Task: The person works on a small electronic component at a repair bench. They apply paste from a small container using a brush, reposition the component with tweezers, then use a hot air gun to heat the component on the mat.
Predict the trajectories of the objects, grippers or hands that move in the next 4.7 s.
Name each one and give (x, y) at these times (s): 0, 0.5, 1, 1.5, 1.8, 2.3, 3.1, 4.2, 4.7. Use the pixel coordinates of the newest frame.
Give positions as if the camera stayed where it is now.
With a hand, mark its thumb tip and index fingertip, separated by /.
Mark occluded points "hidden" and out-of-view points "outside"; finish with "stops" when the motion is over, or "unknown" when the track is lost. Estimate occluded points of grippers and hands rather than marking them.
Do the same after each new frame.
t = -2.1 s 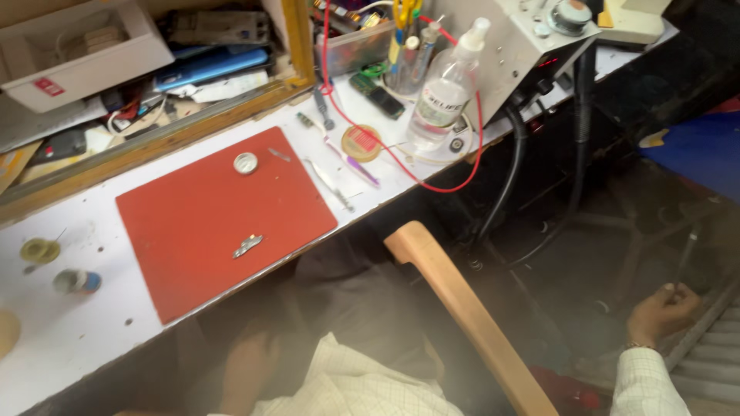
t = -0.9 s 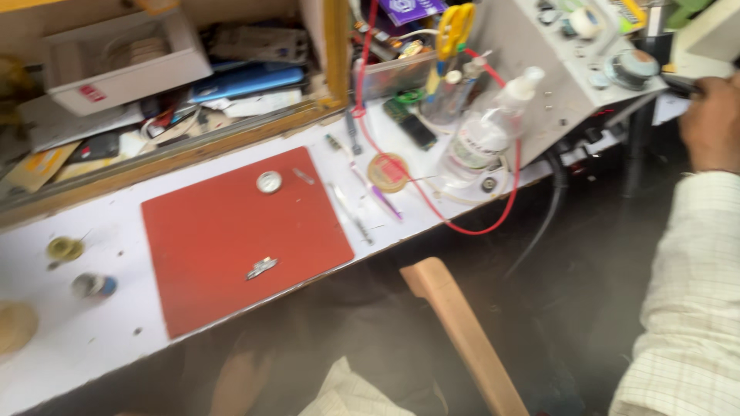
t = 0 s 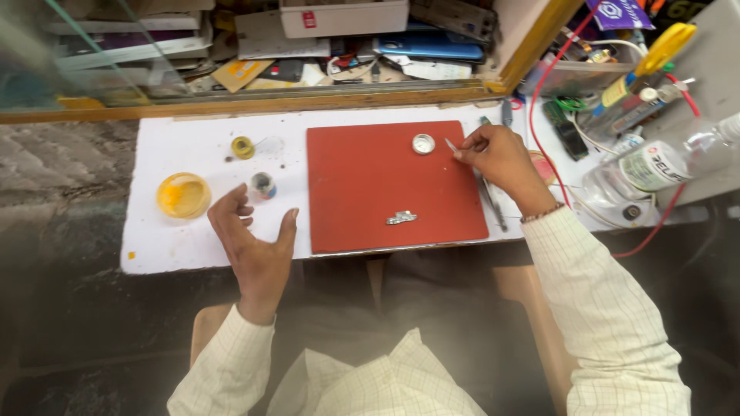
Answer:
yellow flux paste tub: (184, 195) (184, 195) (182, 191) (210, 185) (327, 197) (340, 200) stops
small scalpel blade: (452, 147) (450, 145) (448, 142) (445, 140) (460, 146) (371, 211) (348, 204) (345, 213) (365, 209)
left hand: (297, 215)/(245, 188) (219, 208)/(114, 187) (221, 199)/(136, 184) (251, 193)/(179, 169) (340, 218)/(300, 172) (350, 224)/(326, 175) (350, 224)/(329, 178) stops
right hand: (459, 155)/(469, 150) (458, 150)/(466, 150) (454, 146)/(461, 144) (452, 142)/(459, 144) (464, 152)/(470, 150) (382, 214)/(381, 204) (358, 210)/(357, 203) (351, 211)/(348, 203) (377, 214)/(377, 205)

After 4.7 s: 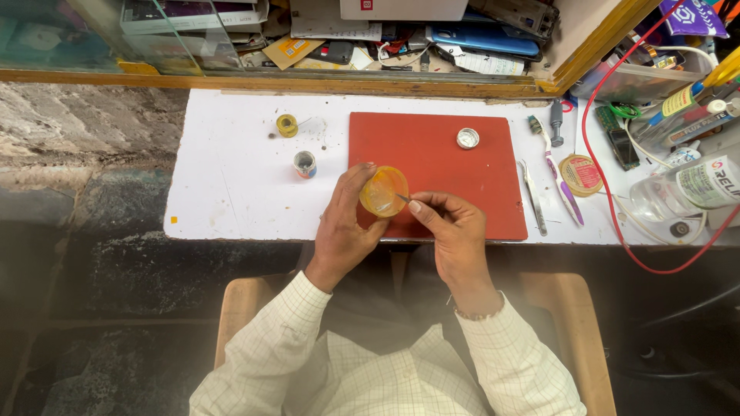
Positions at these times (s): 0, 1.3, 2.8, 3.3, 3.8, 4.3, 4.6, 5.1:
yellow flux paste tub: (384, 192) (382, 189) (255, 160) stops
small scalpel blade: (405, 199) (425, 206) (452, 217) (452, 218) (452, 217) (453, 217) stops
left hand: (390, 213)/(373, 167) (392, 212)/(369, 163) (410, 224)/(409, 208) (430, 218)/(429, 210) stops
right hand: (415, 205)/(415, 196) (438, 213)/(438, 203) (457, 223)/(461, 216) (458, 224)/(462, 217) (458, 224)/(462, 217) (459, 224)/(462, 217) (459, 224)/(462, 217) (468, 224)/(472, 217)

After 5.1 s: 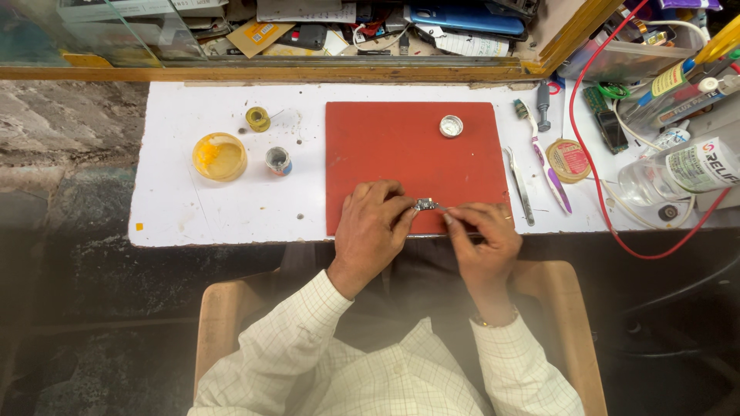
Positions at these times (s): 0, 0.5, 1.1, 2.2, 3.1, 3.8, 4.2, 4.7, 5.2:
small scalpel blade: (439, 208) (496, 158) (492, 166) stops
curved metal tweezers: (520, 186) (520, 186) (514, 174) (543, 177) (490, 185) (493, 187) (542, 183) (552, 193) (498, 199)
right hand: (450, 216)/(454, 209) (500, 164)/(508, 161) (497, 169)/(501, 162) (534, 180)/(544, 181) (485, 183)/(492, 177) (489, 182)/(496, 177) (555, 187)/(551, 189) (567, 197)/(556, 196) (512, 206)/(512, 201)

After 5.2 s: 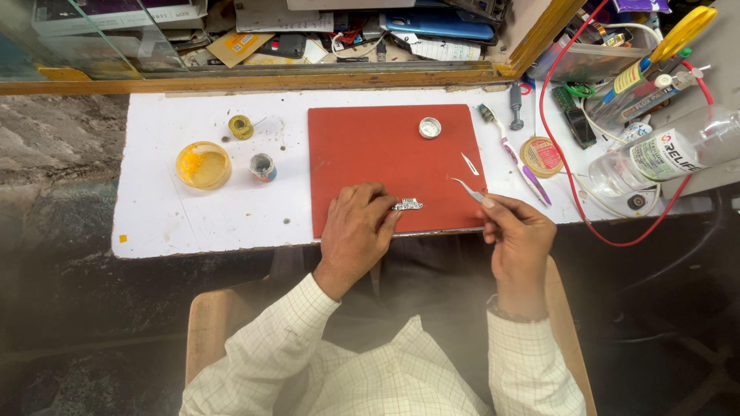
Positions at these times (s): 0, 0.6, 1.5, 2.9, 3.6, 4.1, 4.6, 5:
curved metal tweezers: (475, 195) (466, 206) (471, 198) (488, 195) (498, 179) (468, 132) (470, 139) (470, 139)
left hand: (397, 213)/(393, 202) (396, 213)/(393, 203) (415, 201)/(409, 187) (448, 174)/(445, 177) (429, 190)/(419, 176) (429, 188)/(418, 179) (425, 187)/(419, 180) (420, 181)/(420, 175)
right hand: (490, 202)/(489, 197) (465, 205)/(469, 199) (481, 203)/(481, 202) (496, 202)/(496, 197) (501, 184)/(501, 178) (466, 140)/(473, 136) (482, 161)/(487, 157) (524, 171)/(530, 165)

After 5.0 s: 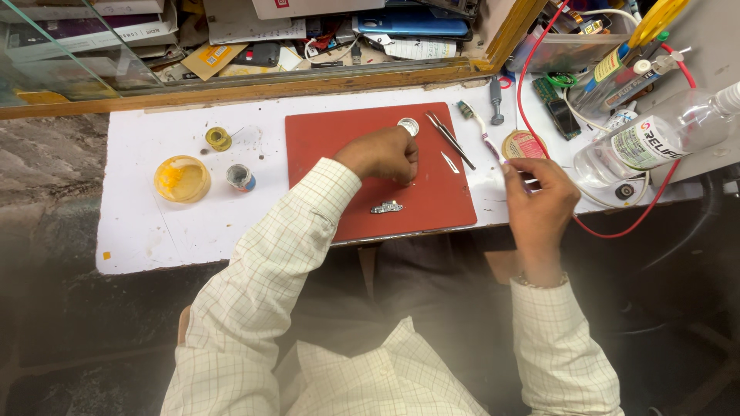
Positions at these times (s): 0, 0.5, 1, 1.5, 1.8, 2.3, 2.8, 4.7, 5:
left hand: (405, 182)/(405, 176) (404, 169)/(406, 164) (355, 200)/(358, 193) (352, 205)/(355, 198) (352, 207)/(355, 200) (352, 207)/(355, 200) (353, 207)/(355, 201) (327, 204)/(328, 198) (335, 206)/(336, 200)
right hand: (507, 167)/(512, 160) (428, 196)/(427, 188) (423, 186)/(425, 183) (417, 186)/(416, 181) (412, 186)/(415, 184) (420, 183)/(419, 176) (452, 166)/(447, 158) unknown

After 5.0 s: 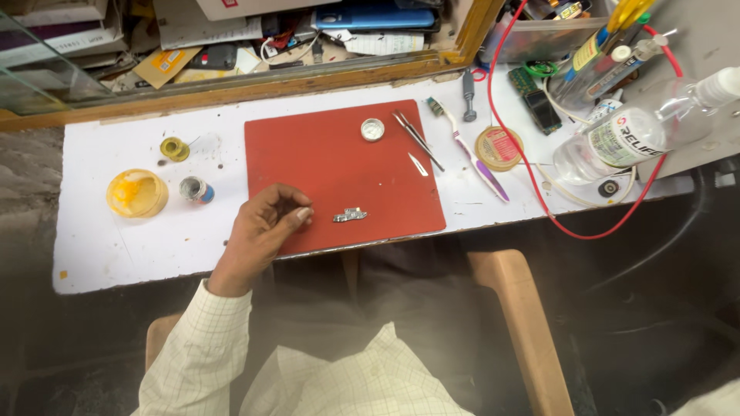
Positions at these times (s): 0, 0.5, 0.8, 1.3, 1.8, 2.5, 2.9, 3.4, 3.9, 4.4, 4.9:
black-handled soldering iron: hidden (502, 238) (469, 217) (465, 233) (462, 236) stops
left hand: (304, 212)/(306, 205) (326, 206)/(323, 202) (375, 179)/(367, 180) (379, 186)/(368, 185) stops

